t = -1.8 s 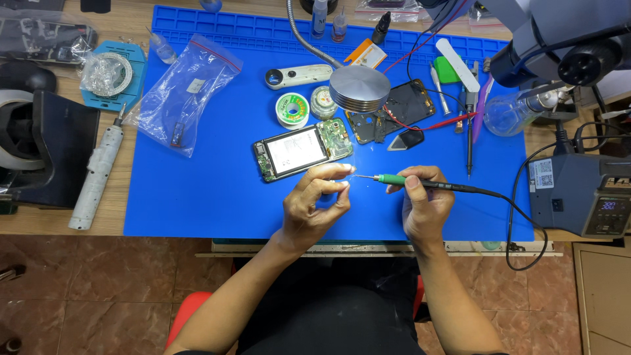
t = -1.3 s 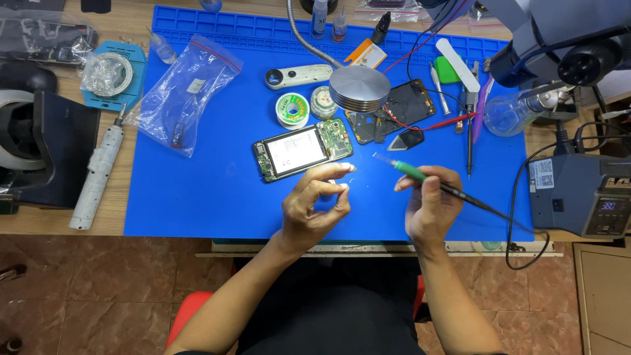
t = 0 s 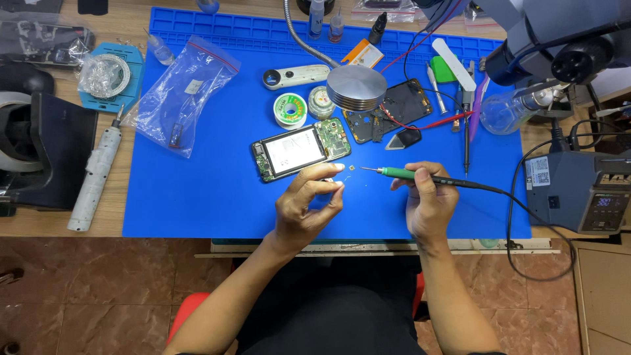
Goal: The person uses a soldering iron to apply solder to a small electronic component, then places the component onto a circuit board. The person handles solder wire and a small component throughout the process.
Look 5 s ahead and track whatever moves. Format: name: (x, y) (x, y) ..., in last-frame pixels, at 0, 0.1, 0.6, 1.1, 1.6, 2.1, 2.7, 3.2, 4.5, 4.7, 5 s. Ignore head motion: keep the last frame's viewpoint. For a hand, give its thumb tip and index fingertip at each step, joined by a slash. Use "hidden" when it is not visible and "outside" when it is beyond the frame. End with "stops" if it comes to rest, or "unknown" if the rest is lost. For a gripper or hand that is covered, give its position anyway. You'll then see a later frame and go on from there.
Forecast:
green and black soldering iron: (418, 177) (414, 178) (412, 179) (411, 180) (411, 180) (412, 180) (412, 180) (412, 181) (427, 189) (429, 205) (522, 198)
left hand: (342, 187)/(342, 187) (343, 187)/(344, 187) (345, 186)/(346, 187) (345, 187)/(346, 187) (346, 187)/(347, 187) (345, 187)/(346, 187) (346, 186)/(347, 188) (346, 187)/(347, 188) (343, 184)/(343, 186) (338, 194)/(343, 197) (299, 208)/(302, 209)
right hand: (422, 170)/(408, 167) (419, 171)/(405, 171) (415, 170)/(407, 173) (414, 169)/(408, 174) (415, 170)/(408, 175) (415, 170)/(408, 176) (414, 170)/(408, 176) (415, 170)/(409, 177) (419, 183)/(413, 174) (411, 201)/(420, 188) (505, 189)/(505, 179)

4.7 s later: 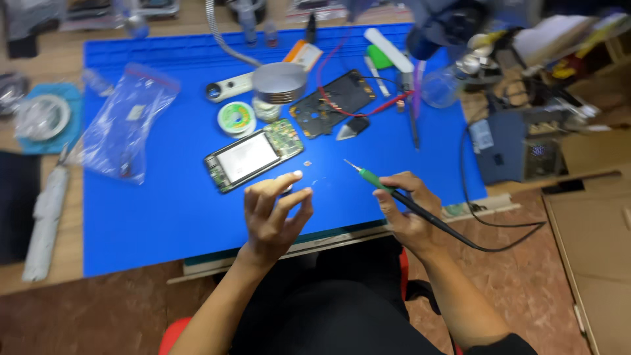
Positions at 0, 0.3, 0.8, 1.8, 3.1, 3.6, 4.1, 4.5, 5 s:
green and black soldering iron: (394, 193) (477, 179) (471, 114) (560, 136) outside (497, 207) (377, 164) (370, 164) (381, 168)
left hand: (307, 190)/(310, 191) (271, 206)/(273, 207) (257, 225)/(256, 225) (317, 211)/(317, 208) (385, 190)/(388, 190) (370, 189)/(370, 186) (349, 181)/(349, 180) (344, 184)/(343, 182) (334, 183)/(327, 188)
right hand: (377, 191)/(385, 178) (461, 172)/(461, 163) (453, 112)/(448, 100) (554, 128)/(546, 131) outside (481, 210)/(477, 195) (363, 170)/(362, 155) (357, 171)/(355, 157) (363, 168)/(364, 159)

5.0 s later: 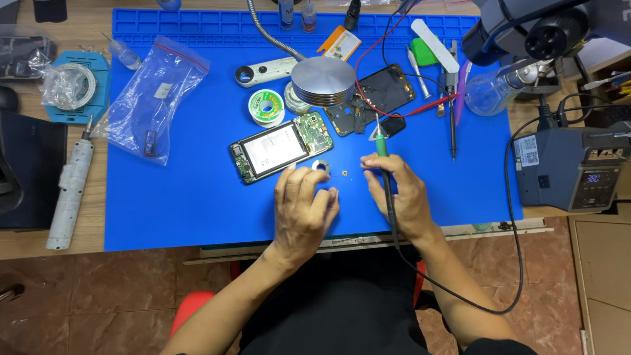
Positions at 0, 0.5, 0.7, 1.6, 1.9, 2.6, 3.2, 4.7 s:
green and black soldering iron: (385, 172) (373, 181) (365, 184) (396, 204) (381, 212) (379, 210) (380, 209) (379, 214)
right hand: (366, 172)/(365, 163) (347, 191)/(356, 176) (341, 194)/(349, 180) (382, 200)/(385, 190) (366, 208)/(370, 197) (366, 206)/(369, 198) (365, 205)/(368, 197) (363, 208)/(365, 200)

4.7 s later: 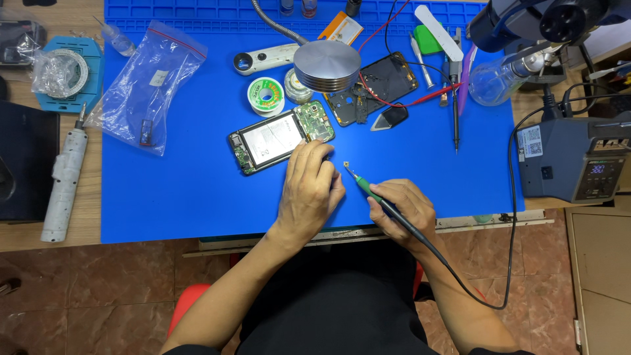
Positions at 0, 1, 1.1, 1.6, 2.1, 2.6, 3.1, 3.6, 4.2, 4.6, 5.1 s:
green and black soldering iron: (385, 203) (376, 207) (376, 207) (375, 206) (375, 205) (379, 204) (381, 203) (378, 169) (384, 164) (382, 164) (378, 163)
right hand: (369, 197)/(371, 189) (363, 199)/(363, 191) (363, 199)/(363, 190) (362, 198)/(363, 190) (362, 198)/(363, 189) (366, 198)/(368, 190) (370, 198)/(371, 189) (354, 180)/(358, 160) (350, 169)/(364, 155) (355, 163)/(361, 152) (354, 161)/(358, 150)

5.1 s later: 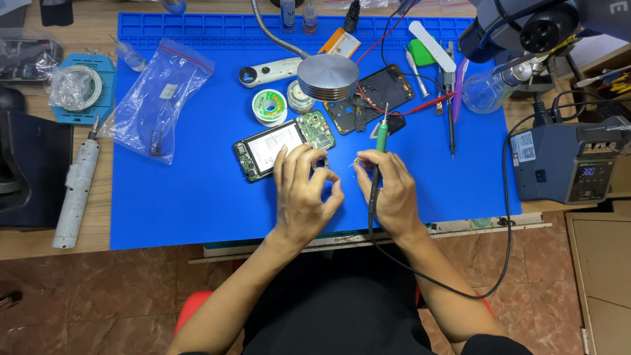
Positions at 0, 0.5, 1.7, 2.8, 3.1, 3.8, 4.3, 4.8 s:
green and black soldering iron: (379, 165) (414, 186) (550, 92) outside stops
tiny square electronic component: (357, 161) (364, 174) (364, 174) (364, 174) (364, 174) (353, 169) (336, 170) (329, 171)
thin solder wire strand: (347, 175) hidden (280, 191) (280, 191) hidden hidden hidden hidden
small metal spool of solder wire: (321, 163) (321, 163) (321, 163) (328, 198) (338, 204) (361, 215) (384, 182) (383, 175)
left hand: (335, 178)/(331, 180) (321, 186)/(318, 183) (275, 201)/(272, 198) (343, 197)/(328, 184) (330, 176)/(333, 171) (349, 177)/(353, 167) (333, 170)/(336, 167) (324, 176)/(331, 168)
right hand: (356, 166)/(359, 155) (384, 180)/(379, 160) (531, 85)/(531, 86) (359, 213)/(357, 188) (339, 214)/(342, 198) (358, 220)/(355, 198) (386, 188)/(375, 168) (335, 180)/(334, 165)

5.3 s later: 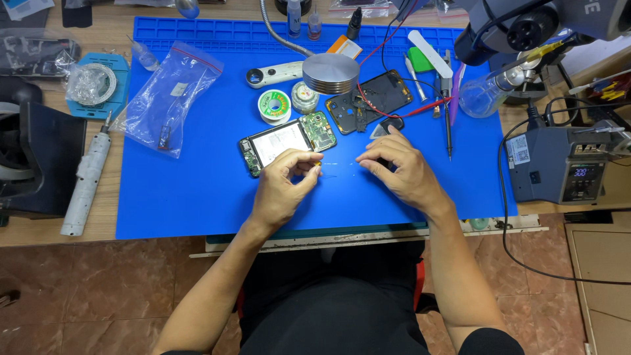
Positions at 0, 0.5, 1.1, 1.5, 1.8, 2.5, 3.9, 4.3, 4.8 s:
tiny square electronic component: (319, 164) (323, 163) (322, 161) (323, 149) (325, 142) (346, 146) (342, 144) (345, 145) (352, 140)
left hand: (320, 168)/(322, 156) (324, 171)/(324, 156) (321, 166)/(325, 153) (317, 151)/(318, 137) (322, 144)/(325, 132) (346, 151)/(345, 145) (339, 143)/(341, 142) stops
right hand: (359, 162)/(359, 160) (366, 171)/(369, 146) (340, 166)/(339, 157) (332, 150)/(327, 144) (333, 148)/(330, 143) (348, 149)/(348, 140) (346, 144)/(346, 134) (349, 143)/(347, 139) (354, 139)/(355, 134)

